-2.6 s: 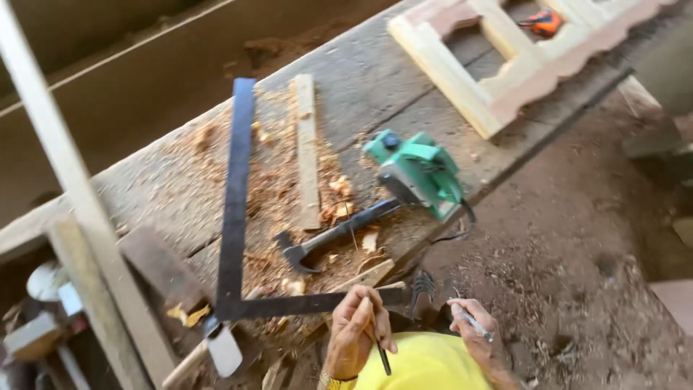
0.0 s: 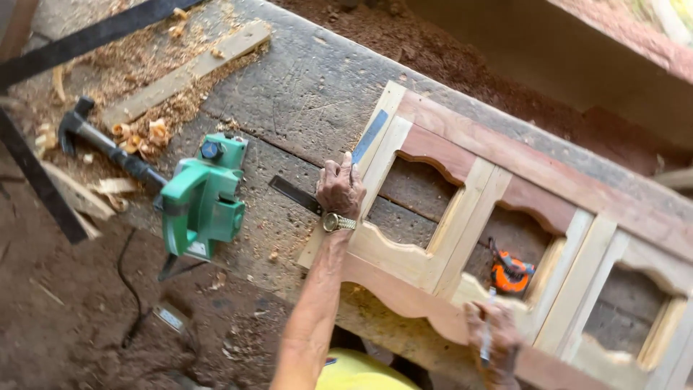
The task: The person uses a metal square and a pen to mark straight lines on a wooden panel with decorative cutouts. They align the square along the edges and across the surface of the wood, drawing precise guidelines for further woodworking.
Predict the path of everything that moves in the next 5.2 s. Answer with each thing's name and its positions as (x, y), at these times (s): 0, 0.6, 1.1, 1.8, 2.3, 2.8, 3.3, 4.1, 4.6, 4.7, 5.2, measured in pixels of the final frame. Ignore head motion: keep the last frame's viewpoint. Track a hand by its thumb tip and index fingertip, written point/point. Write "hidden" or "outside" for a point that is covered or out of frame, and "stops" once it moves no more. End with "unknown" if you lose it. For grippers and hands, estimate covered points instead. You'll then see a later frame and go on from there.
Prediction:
clear ballpoint pen with black end: (486, 338) (470, 220) (420, 135) (423, 127) stops
left hand: (353, 166)/(349, 152) (352, 170)/(346, 155) (360, 164)/(351, 147) (359, 163)/(350, 148) (359, 162)/(350, 145) (359, 158)/(351, 144) (360, 160)/(358, 154) (359, 159)/(362, 140) stops
right hand: (470, 308)/(479, 303) (451, 201)/(448, 187) (396, 136)/(401, 123) (406, 124)/(401, 125) (391, 132)/(403, 131) (396, 132)/(407, 127) (396, 128)/(401, 122) (398, 129)/(405, 125) (395, 128)/(400, 125) (395, 131)/(400, 127) (398, 134)/(402, 129)

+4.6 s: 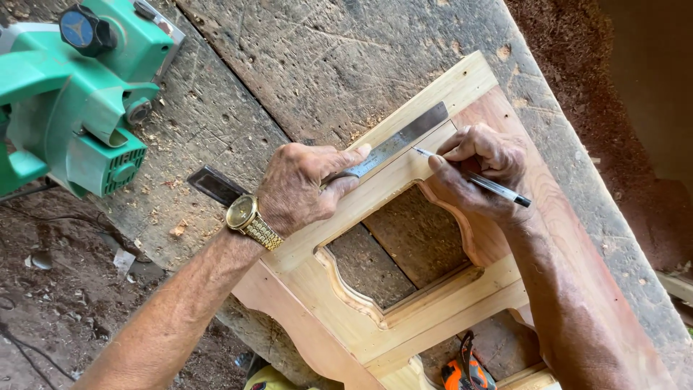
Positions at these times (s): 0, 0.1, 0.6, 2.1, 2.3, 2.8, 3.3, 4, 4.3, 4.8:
clear ballpoint pen with black end: (474, 179) (475, 180) (476, 184) (479, 186) (481, 187) (482, 190) (509, 160) (470, 201) stops
wooden panel with decorative cutout: (398, 247) (398, 247) (398, 247) (398, 247) (398, 247) (398, 247) (398, 247) (419, 259) (418, 260) (397, 257)
right hand: (437, 164)/(450, 160) (435, 165)/(446, 161) (437, 170)/(448, 164) (439, 165)/(452, 166) (437, 166)/(453, 168) (441, 169)/(452, 165) (490, 158)/(492, 141) (429, 194)/(457, 173) (429, 195)/(452, 178) (421, 196)/(452, 175)

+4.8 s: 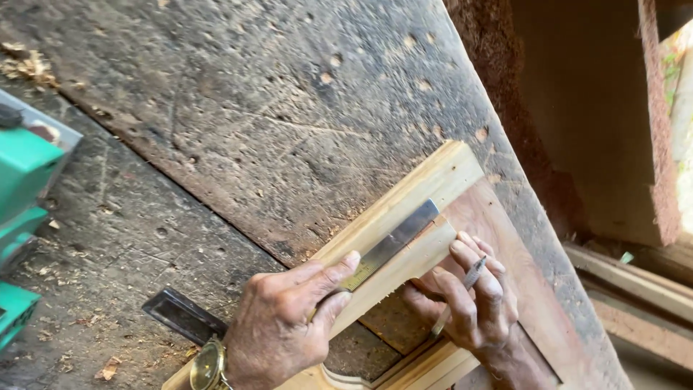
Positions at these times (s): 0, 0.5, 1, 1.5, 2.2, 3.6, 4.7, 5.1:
left hand: (341, 299)/(354, 261) (338, 300)/(354, 261) (336, 300)/(355, 260) (341, 298)/(354, 262) (336, 294)/(352, 259) (323, 297)/(351, 252) (332, 294)/(352, 259) (334, 293)/(352, 256)

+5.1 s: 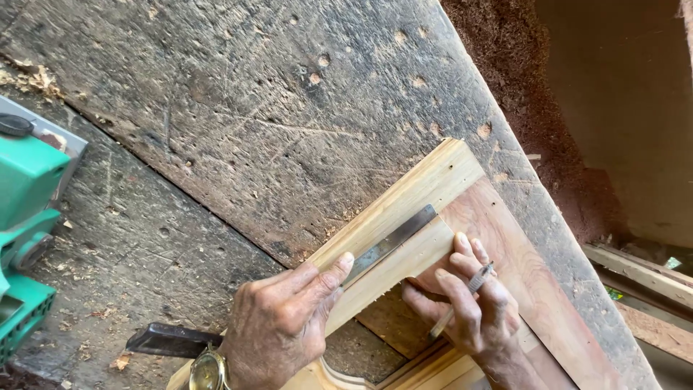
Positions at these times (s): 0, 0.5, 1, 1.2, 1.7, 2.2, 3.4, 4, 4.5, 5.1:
small metal try square with black handle: (358, 265) (357, 262) (359, 255) (359, 255) (358, 253) (358, 254) (356, 256) (279, 304) outside (398, 285)
clear ballpoint pen with black end: (463, 297) (494, 314) (489, 290) (474, 287) (479, 274) (475, 273) (531, 253) (460, 249) (449, 381) (464, 347)
left hand: (330, 294)/(348, 258) (322, 295)/(349, 250) (328, 290)/(347, 247) (326, 289)/(350, 244) (328, 288)/(348, 239) (323, 287)/(349, 240) (333, 284)/(346, 244) (275, 351)/(262, 314) outside (372, 304)/(355, 261)
right hand: (409, 284)/(446, 270) (436, 330)/(458, 278) (456, 278)/(466, 260) (429, 254)/(454, 275) (444, 234)/(469, 260) (432, 233)/(463, 262) (528, 237)/(518, 254) (397, 278)/(490, 193) outside/(463, 354) (442, 343)/(456, 324)

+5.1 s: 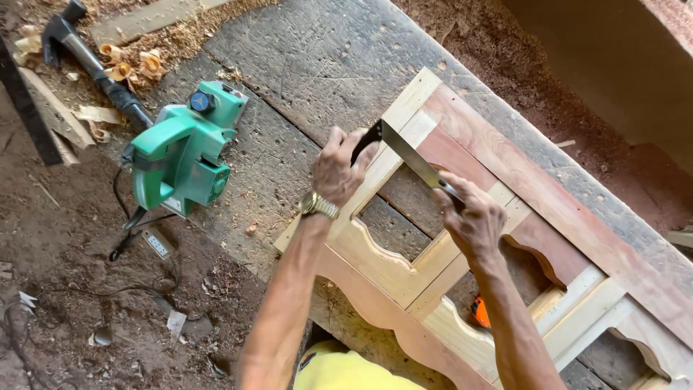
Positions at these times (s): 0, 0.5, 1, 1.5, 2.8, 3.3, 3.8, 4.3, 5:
small metal try square with black handle: (395, 143) (387, 131) (382, 131) (389, 132) (384, 123) (385, 124) (386, 125) (386, 127) (346, 335)
clear ballpoint pen with black end: (452, 192) (433, 183) (421, 181) (422, 183) (434, 139) (441, 138) (434, 137) (441, 139) (397, 258)
left hand: (378, 144)/(369, 131) (370, 125)/(357, 111) (363, 124)/(357, 119) (378, 122)/(371, 101) (403, 135)/(369, 97) (402, 137)/(370, 97) (402, 137)/(370, 98) (404, 139)/(369, 100) (309, 364)/(312, 381)
right hand: (437, 194)/(442, 175) (426, 181)/(434, 158) (421, 168)/(419, 159) (428, 165)/(422, 155) (419, 132)/(411, 126) (423, 128)/(415, 126) (417, 128)/(408, 127) (425, 131)/(417, 133) (446, 354)/(435, 316)

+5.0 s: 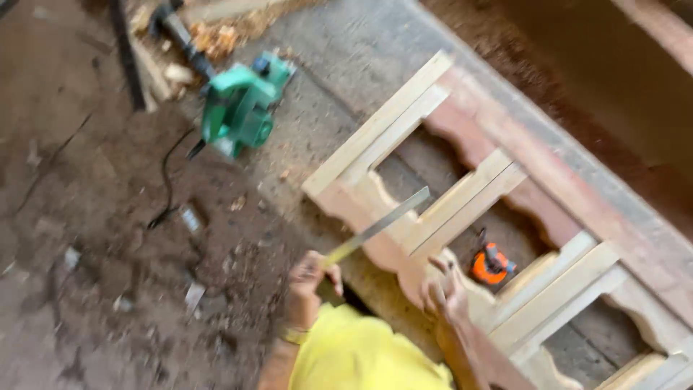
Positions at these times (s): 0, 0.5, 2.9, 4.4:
small metal try square with black handle: (355, 242) hidden (306, 194) (317, 187)
clear ballpoint pen with black end: (404, 198) (372, 267) (460, 152) (375, 161)
left hand: (322, 260)/(323, 275) (350, 291)/(357, 295) (309, 195)/(305, 184) (314, 200)/(313, 183)
right hand: (439, 278)/(434, 259) (353, 269)/(358, 266) (447, 133)/(443, 147) (357, 162)/(363, 159)

